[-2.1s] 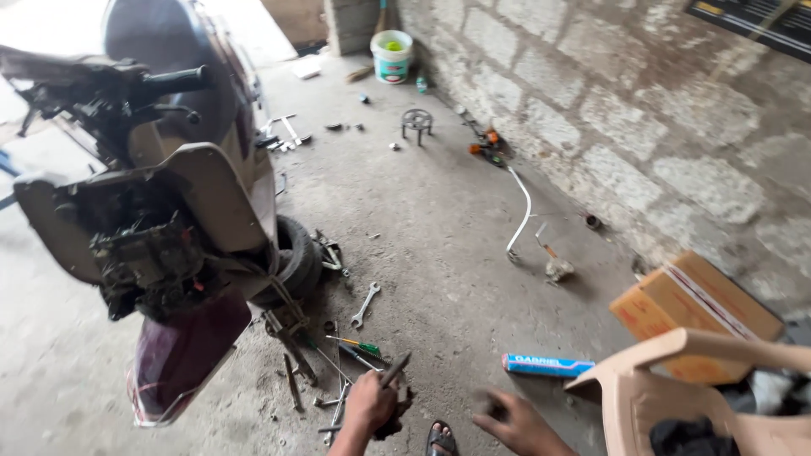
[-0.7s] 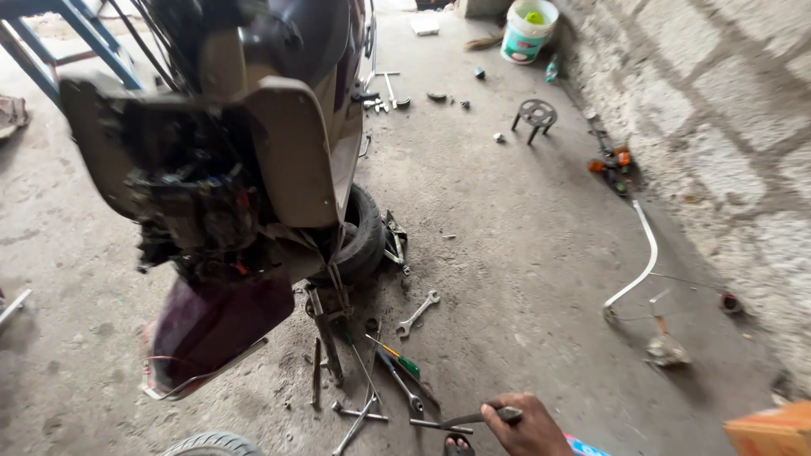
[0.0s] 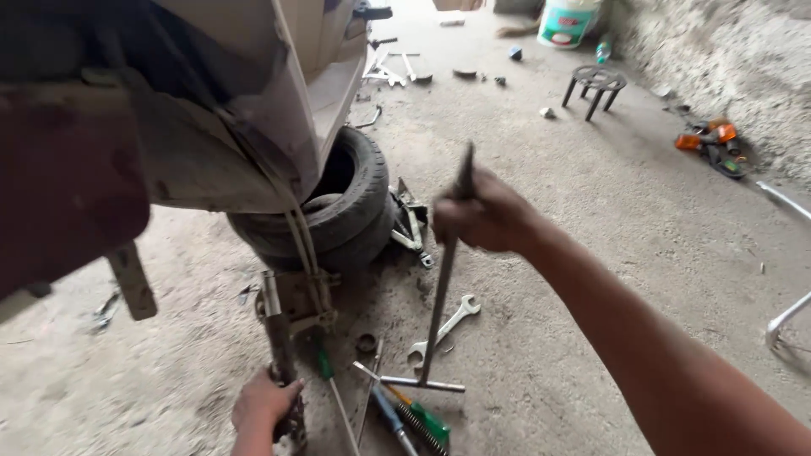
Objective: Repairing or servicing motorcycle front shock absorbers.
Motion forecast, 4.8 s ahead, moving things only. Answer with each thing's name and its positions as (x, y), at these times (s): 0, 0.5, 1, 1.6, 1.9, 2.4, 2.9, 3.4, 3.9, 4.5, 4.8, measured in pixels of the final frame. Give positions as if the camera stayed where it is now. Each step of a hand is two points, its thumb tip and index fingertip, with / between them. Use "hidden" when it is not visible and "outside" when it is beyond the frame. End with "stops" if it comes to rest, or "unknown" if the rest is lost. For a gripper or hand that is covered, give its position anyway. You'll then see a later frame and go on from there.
front fork shock absorber leg: (281, 355) (293, 354) (311, 324) (217, 180) (206, 128) outside (301, 75) (406, 169) (422, 137) (418, 156) (419, 166)
long T-handle rod tool: (445, 279) (438, 299) (429, 293) (428, 299) (425, 304) (400, 270) (395, 310) (452, 371) (446, 358) (429, 301) (432, 308)
dark greasy rag: (291, 418) (275, 408) (237, 379) (97, 272) hidden hidden hidden (282, 11) (383, 379) (447, 365) (445, 371)
left hand: (300, 381)/(270, 378) (293, 372)/(266, 375) (262, 371)/(239, 345) (90, 236)/(61, 202) (65, 145)/(30, 102) outside (125, 48)/(116, 32) (391, 113)/(387, 111) (416, 324)/(406, 299) (447, 306)/(443, 328) (452, 307)/(441, 327)
right hand: (438, 217)/(456, 235) (416, 231)/(426, 236) (412, 220)/(421, 221) (406, 239)/(417, 235) (398, 244)/(410, 238) (441, 246)/(416, 225) (474, 154)/(437, 93) (510, 82)/(437, 37) (367, 105)/(379, 114) (349, 120)/(364, 121) (361, 123)/(371, 118)

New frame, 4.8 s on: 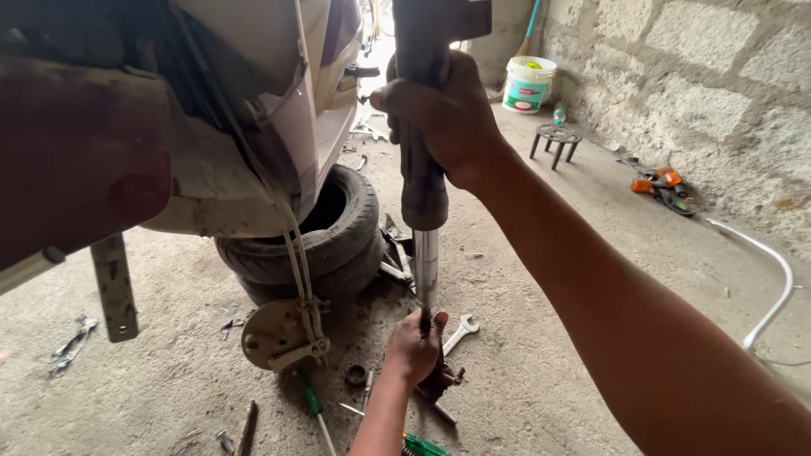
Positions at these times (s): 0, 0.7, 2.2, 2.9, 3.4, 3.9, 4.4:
front fork shock absorber leg: (422, 152) (452, 144) (444, 146) (450, 142) (444, 137) (456, 115) (446, 119)
dark greasy rag: (440, 380) (452, 373) (444, 393) (444, 391) (357, 377) (440, 391) (434, 385)
left hand: (445, 313)/(435, 336) (447, 307)/(446, 330) (437, 336)/(439, 344) (439, 334)/(439, 343) (399, 370)/(403, 334) (458, 334)/(436, 308) (440, 323)/(440, 326)
right hand: (382, 94)/(390, 93) (417, 78)/(426, 79) (411, 84)/(423, 86) (417, 87)/(427, 79) (418, 81)/(420, 80) (417, 122)/(445, 112) (445, 227)/(432, 190)

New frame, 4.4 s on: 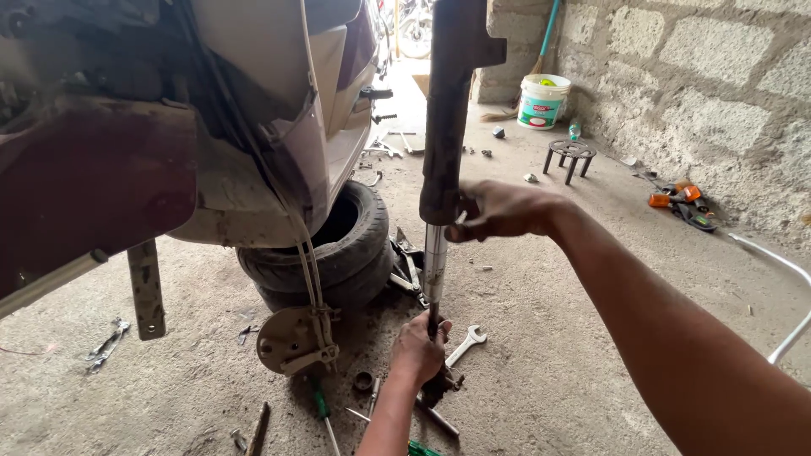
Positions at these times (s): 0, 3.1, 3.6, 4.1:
front fork shock absorber leg: (446, 139) (439, 348) (542, 42) outside
right hand: (445, 236)/(436, 203) (456, 386)/(430, 360) unknown

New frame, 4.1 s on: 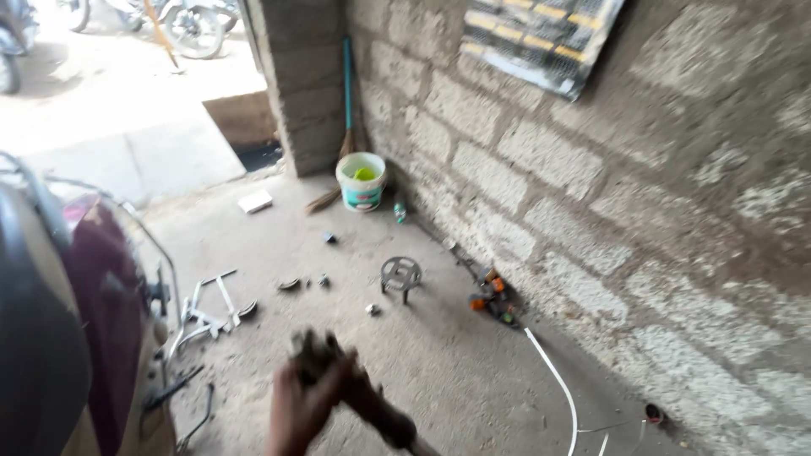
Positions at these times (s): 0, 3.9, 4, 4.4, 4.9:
front fork shock absorber leg: (370, 403) (442, 171) stops
dark greasy rag: hidden (418, 205) (415, 213) (457, 176) (448, 169)
left hand: (347, 375)/(344, 385) (413, 211)/(411, 218) (416, 208)/(415, 216) (431, 151)/(442, 179) (444, 151)/(455, 159)

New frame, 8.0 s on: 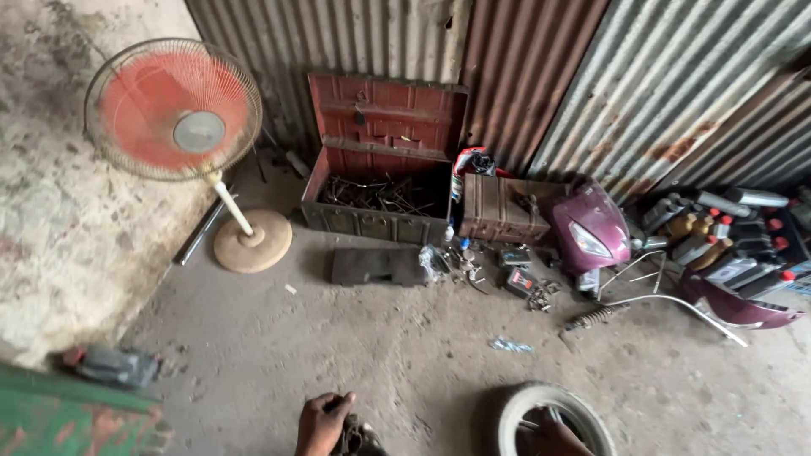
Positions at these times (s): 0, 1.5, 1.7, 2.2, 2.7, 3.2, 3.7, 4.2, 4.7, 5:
dark greasy rag: (347, 428) (378, 229) (375, 192) (381, 189) (386, 186) (393, 182) (395, 184) (394, 182) (393, 178) (387, 167)
left hand: (350, 397)/(338, 418) (387, 228)/(381, 232) (384, 190)/(377, 194) unknown
right hand: (521, 435)/(529, 437) (437, 216)/(437, 223) (438, 196)/(442, 197) unknown

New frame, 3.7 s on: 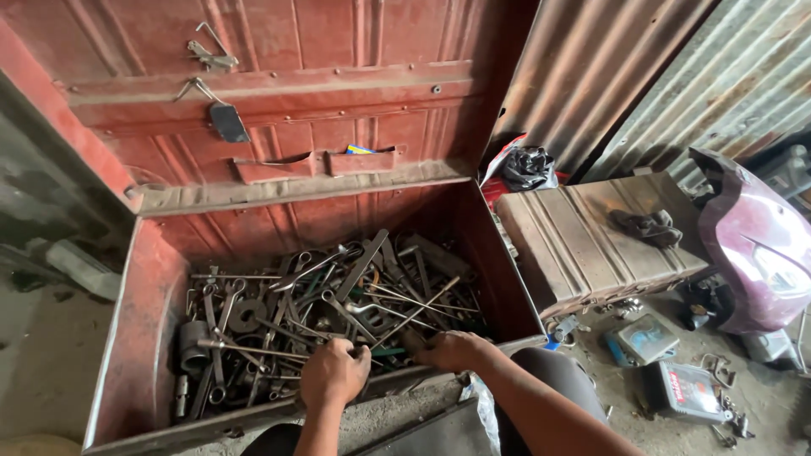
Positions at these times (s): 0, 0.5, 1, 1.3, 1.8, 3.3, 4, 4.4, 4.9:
dark greasy rag: (356, 353) (355, 354) (352, 356) (330, 331) (327, 322) (304, 335) (332, 354) (326, 353) (393, 310)
key with ring: hidden hidden hidden hidden hidden outside (698, 385) (541, 346) (421, 300)
left hand: (367, 350)/(354, 357) (362, 349)/(354, 363) (360, 349)/(350, 353) (358, 320)/(352, 345) (336, 315)/(326, 301) (322, 344)/(314, 344) (350, 362)/(334, 356) (343, 364)/(324, 367) (420, 307)/(415, 297)
right hand: (421, 363)/(419, 358) (439, 297)/(423, 309) (468, 281)/(418, 292) (433, 284)/(393, 288) (394, 320)/(348, 327) outside (796, 340)/(671, 294) (593, 293)/(512, 274) (427, 343)/(425, 282)

